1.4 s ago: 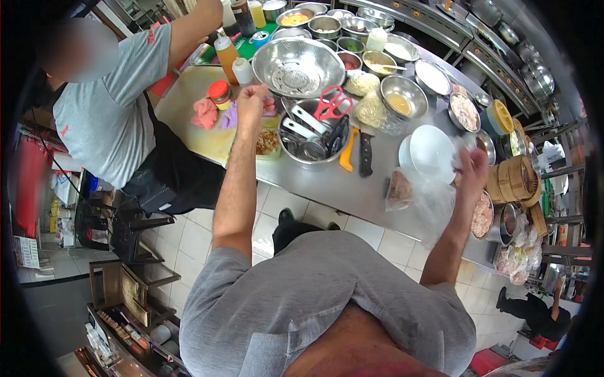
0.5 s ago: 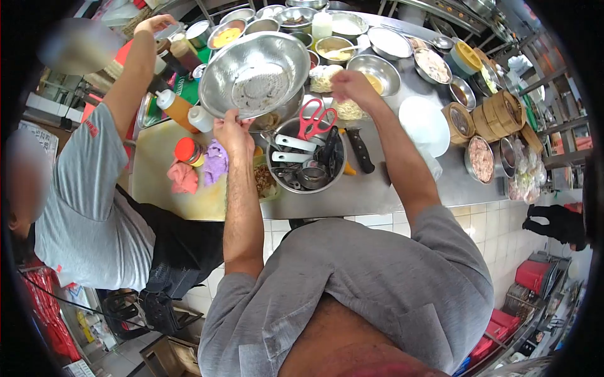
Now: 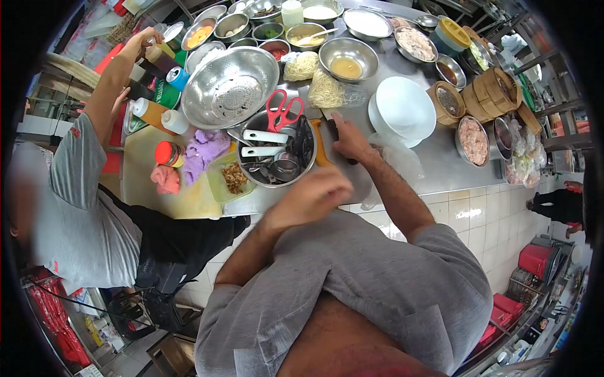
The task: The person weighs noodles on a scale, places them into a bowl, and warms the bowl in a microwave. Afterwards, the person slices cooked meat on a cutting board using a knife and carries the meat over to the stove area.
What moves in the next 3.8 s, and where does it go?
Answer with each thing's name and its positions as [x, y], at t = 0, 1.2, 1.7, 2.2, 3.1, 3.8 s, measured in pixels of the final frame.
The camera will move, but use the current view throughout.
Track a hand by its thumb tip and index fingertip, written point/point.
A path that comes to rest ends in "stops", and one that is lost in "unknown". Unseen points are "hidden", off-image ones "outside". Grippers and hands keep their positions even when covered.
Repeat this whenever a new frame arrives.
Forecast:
black-handled knife: [334, 127] [412, 166] [368, 229] [388, 165] [413, 164] [413, 164]
clear plastic bag of cooked meat: [396, 165] [340, 223] [174, 217] [180, 172] [176, 176] [176, 176]
left hand: [345, 200]/[347, 190] [329, 232]/[334, 206] [144, 222]/[145, 215] [194, 195]/[172, 190] unknown
right hand: [337, 143]/[335, 117] [360, 209]/[376, 180] [363, 259]/[373, 243] [418, 191]/[413, 177] unknown

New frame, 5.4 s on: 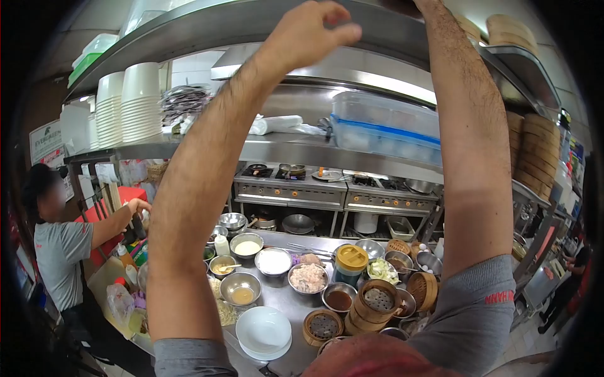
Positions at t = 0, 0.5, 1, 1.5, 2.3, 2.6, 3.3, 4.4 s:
orange kitchen scale with tray: hidden hidden hidden [219, 351] [205, 350] stops
white bowl: [263, 330] [263, 330] [263, 330] [263, 330] [269, 325] [275, 321] stops
small tied bag of noodles: [211, 286] [211, 286] [211, 286] [211, 286] [211, 286] [211, 286] [205, 291] [150, 339]

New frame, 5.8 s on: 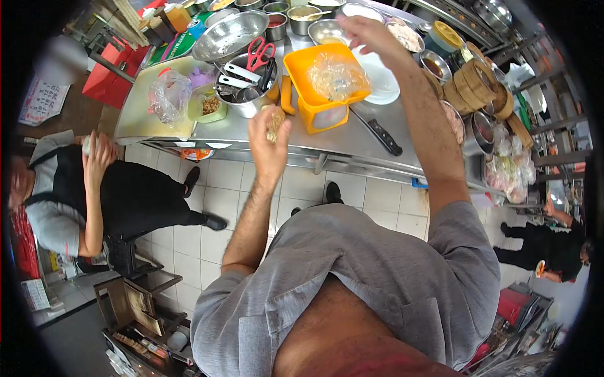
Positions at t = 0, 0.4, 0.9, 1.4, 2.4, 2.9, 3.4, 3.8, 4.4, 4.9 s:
small tied bag of noodles: [275, 123] [279, 129] [285, 136] [277, 128] [346, 223] [367, 268] [368, 286] [374, 284] [387, 237] [399, 80]
large open bag of noodles: [335, 76] [342, 79] [336, 74] [322, 93] [322, 93] [322, 93] [322, 93] [322, 93] [322, 93] [326, 57]
left hand: [288, 126]/[275, 110] [350, 69]/[332, 54] [309, 50]/[299, 43] [266, 121]/[259, 112] [343, 202]/[338, 187] [361, 237]/[347, 225] [362, 265]/[346, 243] [368, 273]/[374, 262] [380, 224]/[364, 193] [306, 20]/[296, 9]
right hand: [337, 24]/[339, 28] [339, 51]/[338, 37] [353, 56]/[347, 49] [289, 172]/[285, 162] [340, 205]/[333, 204] [365, 257]/[369, 242] [372, 266]/[372, 261] [378, 263]/[375, 259] [403, 217]/[398, 213] [415, 61]/[412, 60]

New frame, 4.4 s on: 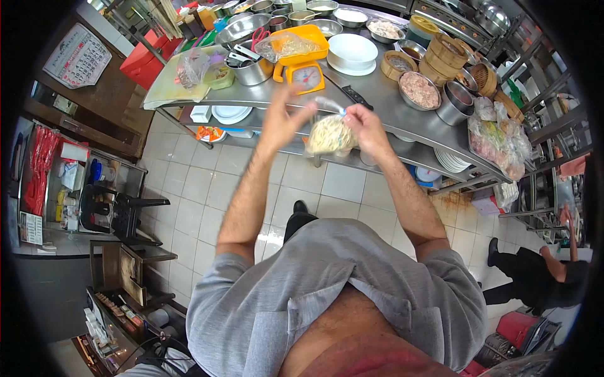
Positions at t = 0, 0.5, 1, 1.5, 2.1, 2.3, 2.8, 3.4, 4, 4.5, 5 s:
small tied bag of noodles: [330, 134] [328, 23] [294, 34] [295, 40] [294, 44] [309, 31] [381, 83] [369, 80] [384, 82] [381, 85] [380, 85]
large open bag of noodles: [289, 45] [286, 21] [253, 10] [265, 10] [265, 11] [273, 6] [302, 40] [307, 45] stops
left hand: [315, 110]/[299, 85] [270, 1]/outside outside outside outside outside [296, 31]/[294, 28] [325, 36]/[321, 19] [378, 84]/[375, 82] [373, 83]/[369, 80] [370, 84]/[370, 82]
right hand: [344, 117]/[342, 118] [346, 14]/[347, 16] [304, 29]/[308, 28] [293, 32]/[306, 19] [293, 39]/[294, 30] [315, 7]/[315, 5] [374, 47]/[378, 44] [373, 86]/[380, 84] [380, 78]/[387, 85] [377, 82]/[382, 87] [382, 86]/[384, 89]

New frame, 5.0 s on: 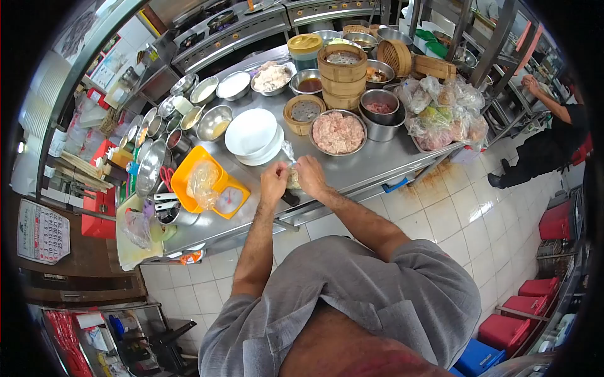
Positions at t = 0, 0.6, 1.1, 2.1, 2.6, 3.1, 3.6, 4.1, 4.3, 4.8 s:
small tied bag of noodles: [293, 174] [291, 175] [294, 174] [289, 176] [285, 169] [266, 144] [242, 123] stops
left hand: [285, 170]/[284, 167] [288, 164]/[288, 166] [293, 167]/[287, 167] [286, 168]/[282, 163] [275, 160]/[272, 156] [251, 142]/[251, 141] [235, 123]/[240, 123] [234, 123]/[236, 123] [236, 122]/[230, 127] [234, 125]/[225, 122]
right hand: [297, 165]/[300, 166] [295, 168]/[296, 162] [297, 164]/[299, 163] [298, 183]/[292, 172] [305, 176]/[308, 171] [287, 143]/[287, 139] [259, 113]/[248, 106] [258, 112]/[250, 112] [257, 114]/[250, 115] [257, 117]/[254, 118]

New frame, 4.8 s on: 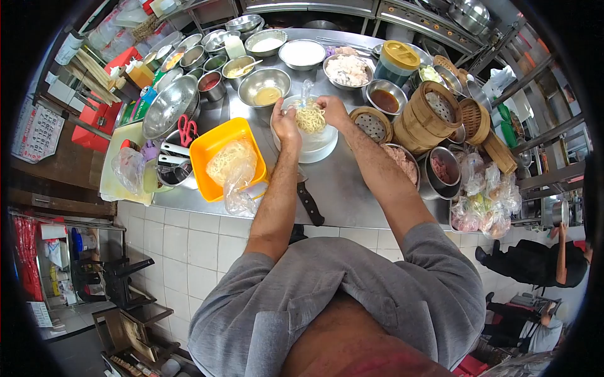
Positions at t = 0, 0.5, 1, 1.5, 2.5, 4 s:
steel colander bowl: [171, 107] [171, 107] [171, 107] [171, 107] [171, 107] [186, 74]
white bowl: [305, 125] [305, 125] [305, 125] [302, 128] [234, 138] [234, 138]
small tied bag of noodles: [310, 115] [308, 110] [301, 88] [231, 119] [161, 113] [136, 88]
large open bag of noodles: [233, 168] [233, 168] [233, 168] [233, 168] [263, 97] [331, 191]
left hand: [292, 108]/[282, 98] [292, 106]/[288, 101] [286, 93]/[280, 86] [206, 141]/[194, 128] [149, 124]/[150, 122] [132, 99]/[130, 104]
right hand: [319, 110]/[317, 110] [318, 97]/[314, 98] [308, 130]/[306, 122] [319, 123]/[317, 114] [261, 91]/[270, 80] [215, 74]/[225, 57]

